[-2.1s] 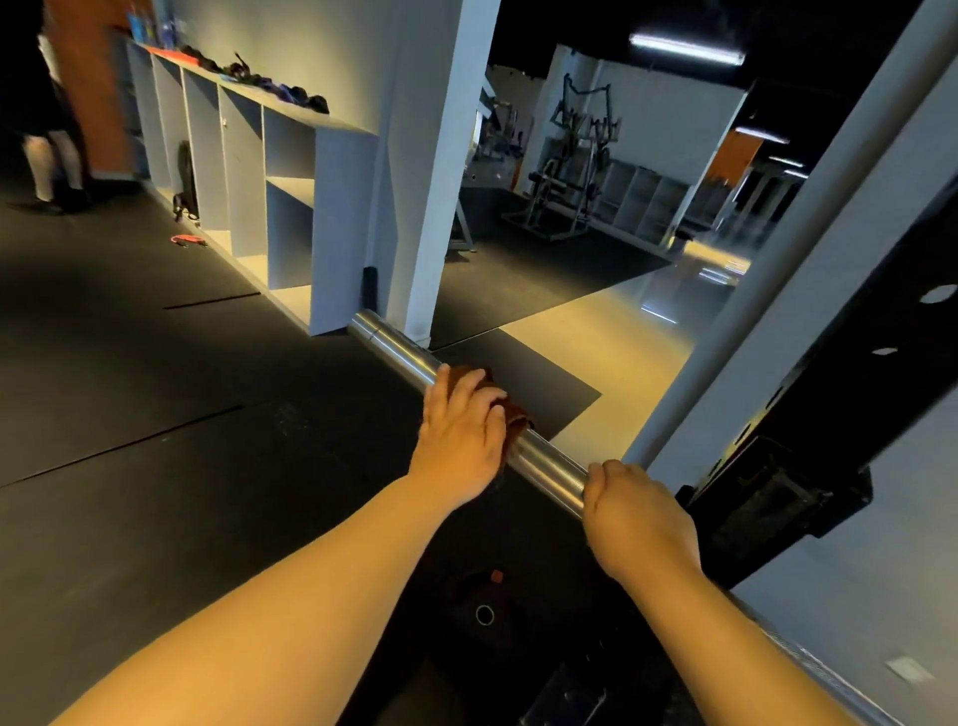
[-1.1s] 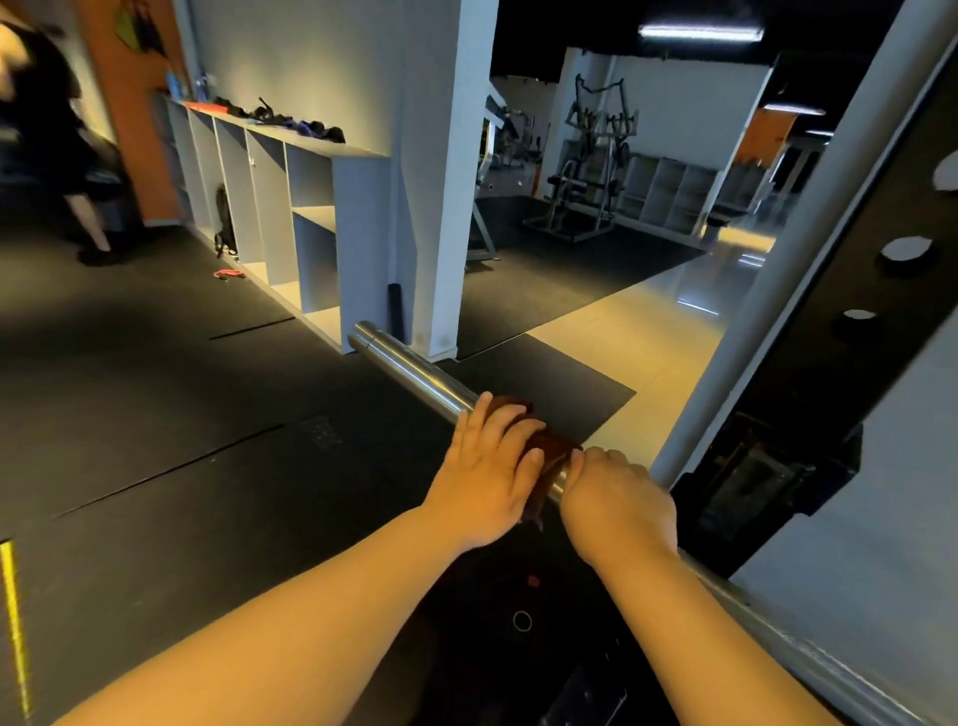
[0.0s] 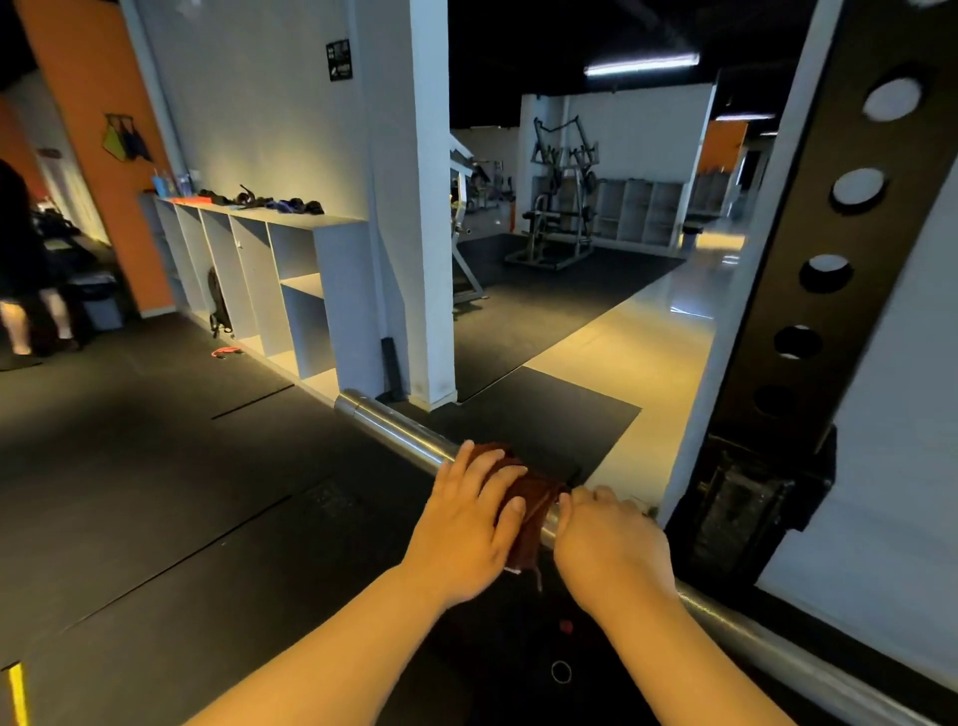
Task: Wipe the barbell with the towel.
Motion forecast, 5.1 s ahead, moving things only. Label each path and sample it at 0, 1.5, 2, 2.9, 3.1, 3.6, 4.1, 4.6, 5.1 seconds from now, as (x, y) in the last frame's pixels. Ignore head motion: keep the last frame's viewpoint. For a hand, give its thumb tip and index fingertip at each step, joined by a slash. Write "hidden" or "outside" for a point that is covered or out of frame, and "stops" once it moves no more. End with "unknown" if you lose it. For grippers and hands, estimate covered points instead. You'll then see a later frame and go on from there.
reddish-brown towel: (525, 498) (463, 456) (471, 458) (408, 428) (411, 438) (381, 419) (374, 416) (384, 421) (406, 436)
left hand: (516, 494)/(524, 460) (456, 459)/(468, 443) (465, 470)/(468, 437) (393, 426)/(414, 413) (394, 437)/(419, 413) (366, 412)/(385, 396) (360, 403)/(376, 390) (370, 395)/(380, 395) (394, 411)/(401, 409)
right hand: (564, 503)/(574, 493) (529, 491)/(544, 484) (527, 486)/(537, 481) (484, 458)/(488, 469) (478, 449)/(488, 463) (477, 456)/(488, 464) (419, 424)/(436, 425) (441, 438)/(457, 449) (447, 435)/(466, 465)

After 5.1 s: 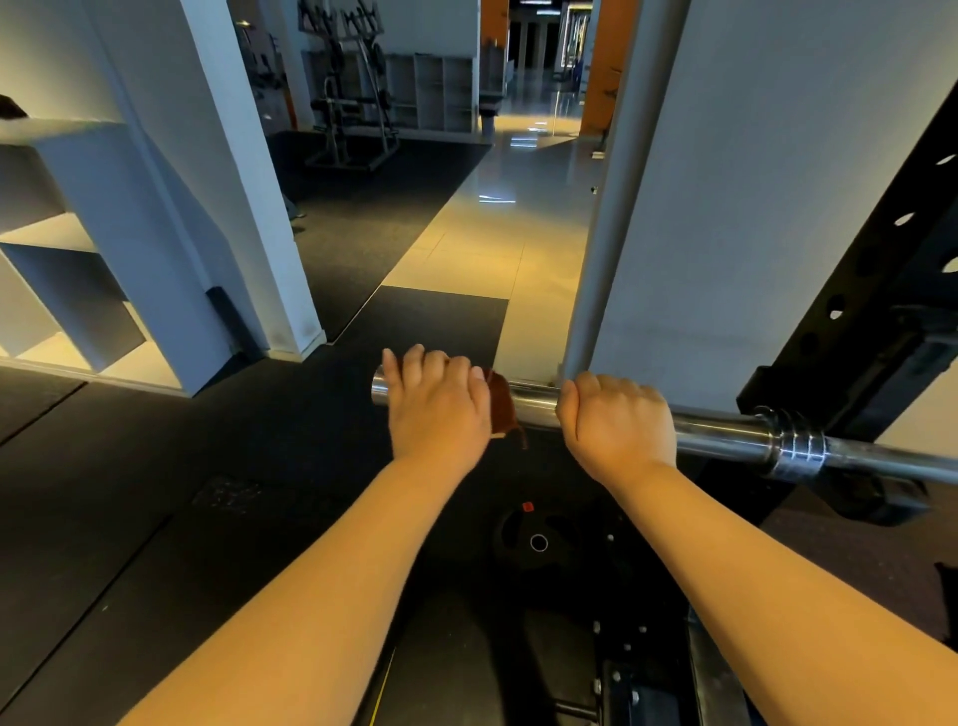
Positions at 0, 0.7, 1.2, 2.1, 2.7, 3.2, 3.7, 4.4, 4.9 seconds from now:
reddish-brown towel: (495, 401) (535, 415) (508, 412) (581, 423) (585, 422) (668, 422) (691, 415) (675, 414) (667, 409)
left hand: (478, 377)/(464, 371) (517, 407)/(512, 373) (481, 391)/(481, 368) (564, 406)/(567, 379) (535, 385)/(547, 364) (574, 419)/(570, 384) (580, 426)/(572, 388) (581, 424)/(570, 384) (535, 422)/(550, 379)
right hand: (569, 384)/(587, 409) (569, 389)/(583, 406) (595, 372)/(616, 410) (595, 393)/(608, 403) (634, 423)/(644, 394) (722, 406)/(732, 428) (717, 447)/(730, 425) (681, 423)/(687, 424) (662, 410)/(663, 410)

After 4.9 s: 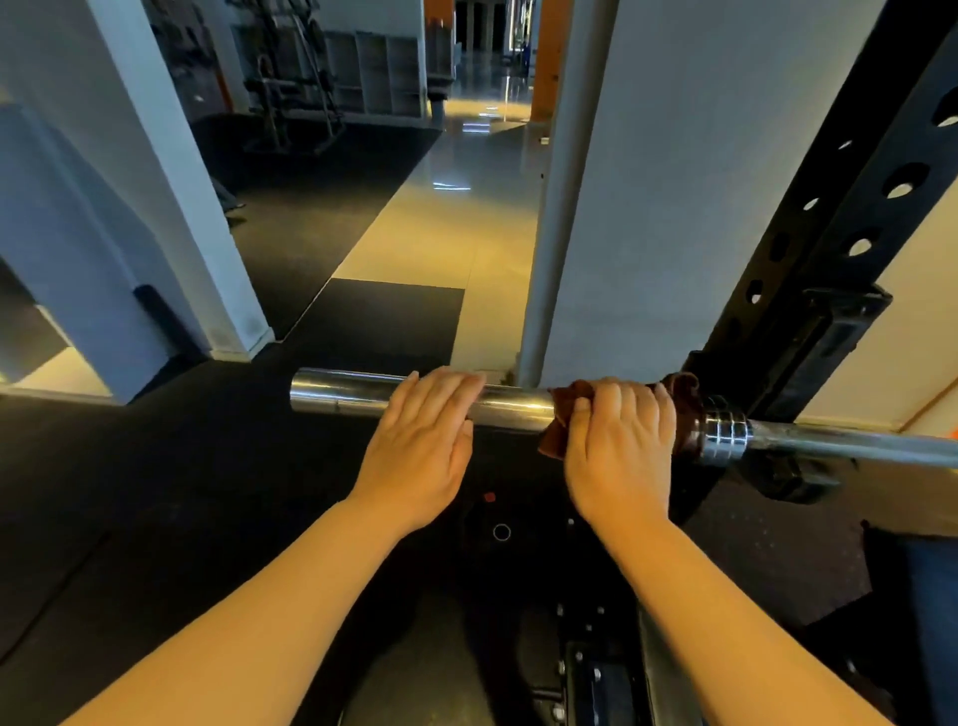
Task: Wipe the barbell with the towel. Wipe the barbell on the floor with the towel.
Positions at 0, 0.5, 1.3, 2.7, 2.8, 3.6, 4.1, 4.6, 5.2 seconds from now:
reddish-brown towel: (599, 401) (563, 400) (368, 395) (289, 410) (304, 424) (301, 351) (259, 611) outside outside
left hand: (466, 422)/(481, 376) (363, 404)/(375, 363) (282, 399)/(303, 354) (265, 457)/(306, 444) (274, 463)/(319, 456) (276, 392)/(291, 383) (274, 525)/(323, 487) outside outside
right hand: (592, 402)/(596, 401) (512, 395)/(539, 387) (356, 386)/(401, 369) (276, 481)/(269, 432) (300, 490)/(293, 453) (300, 416)/(328, 374) (285, 604)/(304, 550) outside unknown

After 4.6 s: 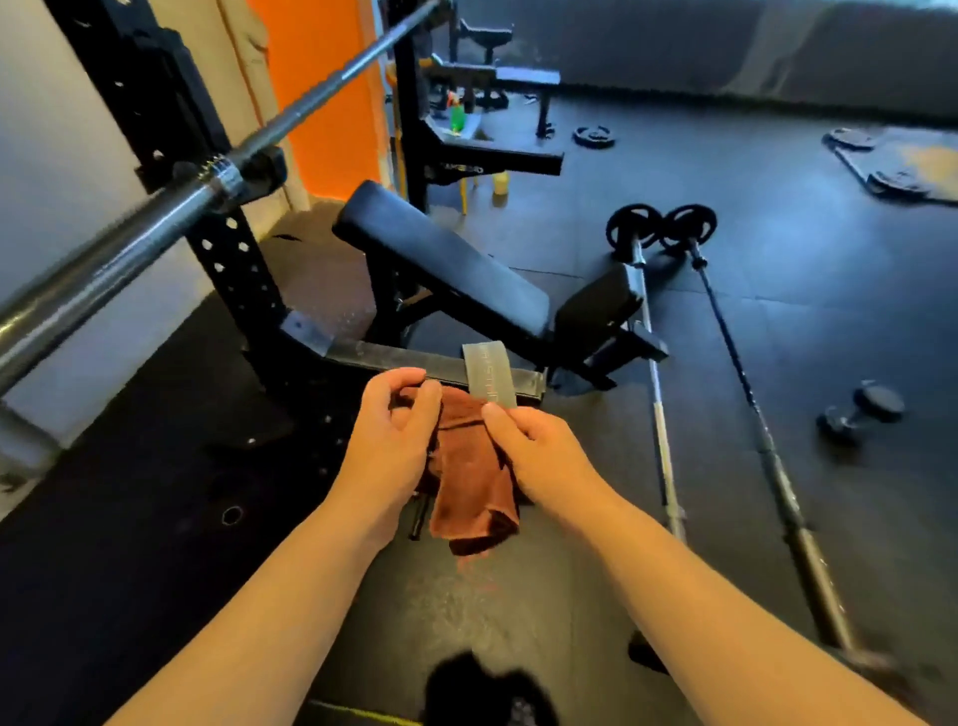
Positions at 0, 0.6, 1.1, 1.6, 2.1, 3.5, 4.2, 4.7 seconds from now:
reddish-brown towel: (469, 467) (634, 540) outside outside outside outside outside outside
left hand: (441, 387)/(431, 375) (587, 476)/(605, 466) outside/(859, 642) outside outside outside outside outside
right hand: (482, 406)/(485, 443) (709, 547)/(681, 522) outside/(933, 668) outside outside outside outside outside

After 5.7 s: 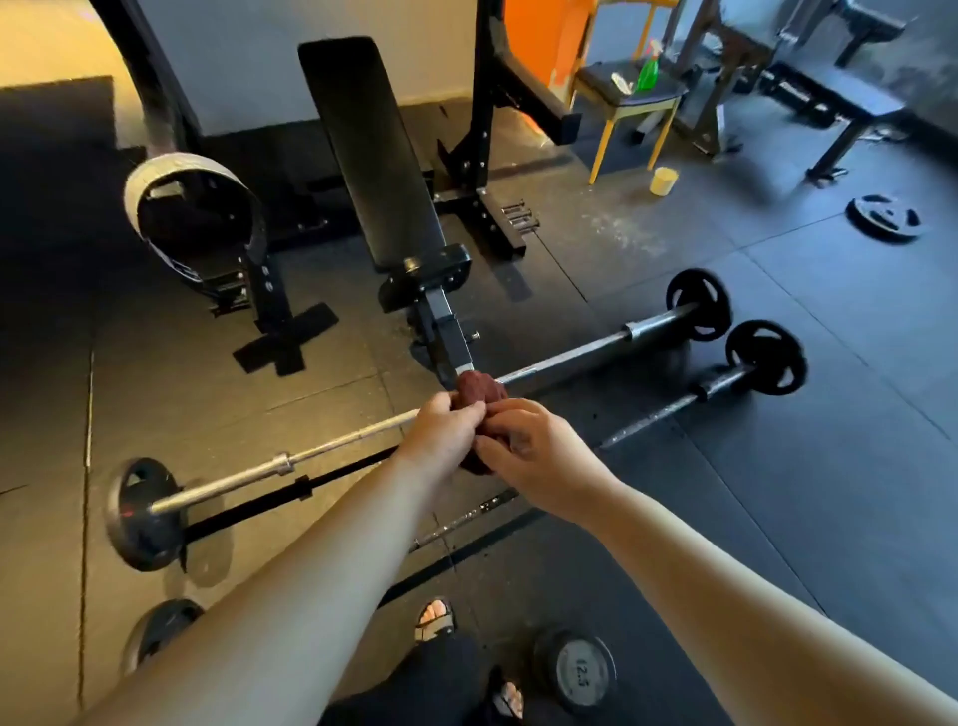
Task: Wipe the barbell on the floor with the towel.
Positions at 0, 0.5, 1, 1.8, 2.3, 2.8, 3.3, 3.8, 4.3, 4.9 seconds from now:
reddish-brown towel: (479, 398) (503, 399) (507, 416) (492, 482) (488, 494) (488, 499) (487, 504) (488, 501) (501, 493) (489, 499)
left hand: (486, 390)/(485, 401) (482, 395)/(485, 393) (489, 410)/(487, 405) (496, 491)/(493, 485) (497, 507)/(491, 502) (497, 509)/(491, 493) (489, 519)/(476, 499) (486, 511)/(478, 489) (495, 540)/(486, 517) (487, 514)/(474, 494)
right hand: (479, 440)/(478, 429) (519, 363)/(517, 374) (505, 395)/(509, 395) (500, 485)/(492, 469) (496, 500)/(495, 490) (496, 504)/(487, 482) (488, 508)/(486, 489) (492, 503)/(486, 489) (502, 494)/(501, 482) (492, 504)/(489, 491)

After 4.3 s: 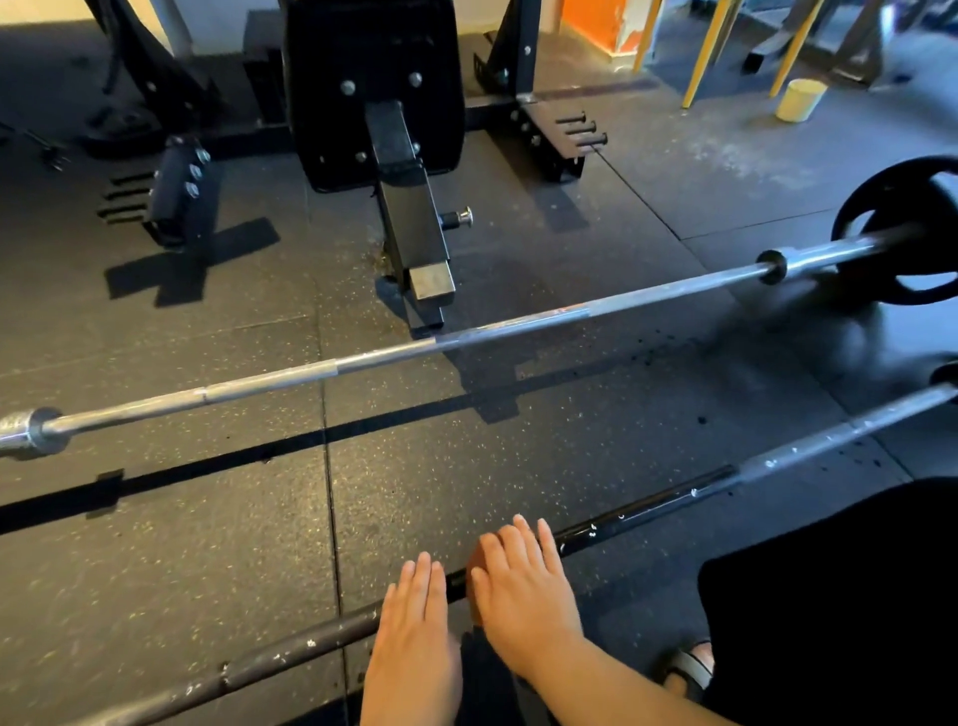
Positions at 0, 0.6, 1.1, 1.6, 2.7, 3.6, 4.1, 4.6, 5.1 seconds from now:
reddish-brown towel: (476, 563) (443, 575) (433, 588) (445, 573) (454, 572) (450, 569) (432, 581) (458, 569) (425, 578)
left hand: (447, 692)/(438, 618) (427, 620)/(403, 559) (418, 633)/(398, 567) (421, 640)/(402, 565) (417, 637)/(400, 562) (411, 633)/(391, 559) (429, 641)/(408, 563) (415, 639)/(400, 564) (417, 640)/(399, 565)
right hand: (476, 568)/(485, 534) (445, 594)/(452, 555) (438, 598)/(437, 555) (450, 583)/(455, 545) (462, 573)/(466, 544) (449, 596)/(458, 558) (444, 599)/(444, 574) (458, 588)/(467, 550) (432, 599)/(426, 548)

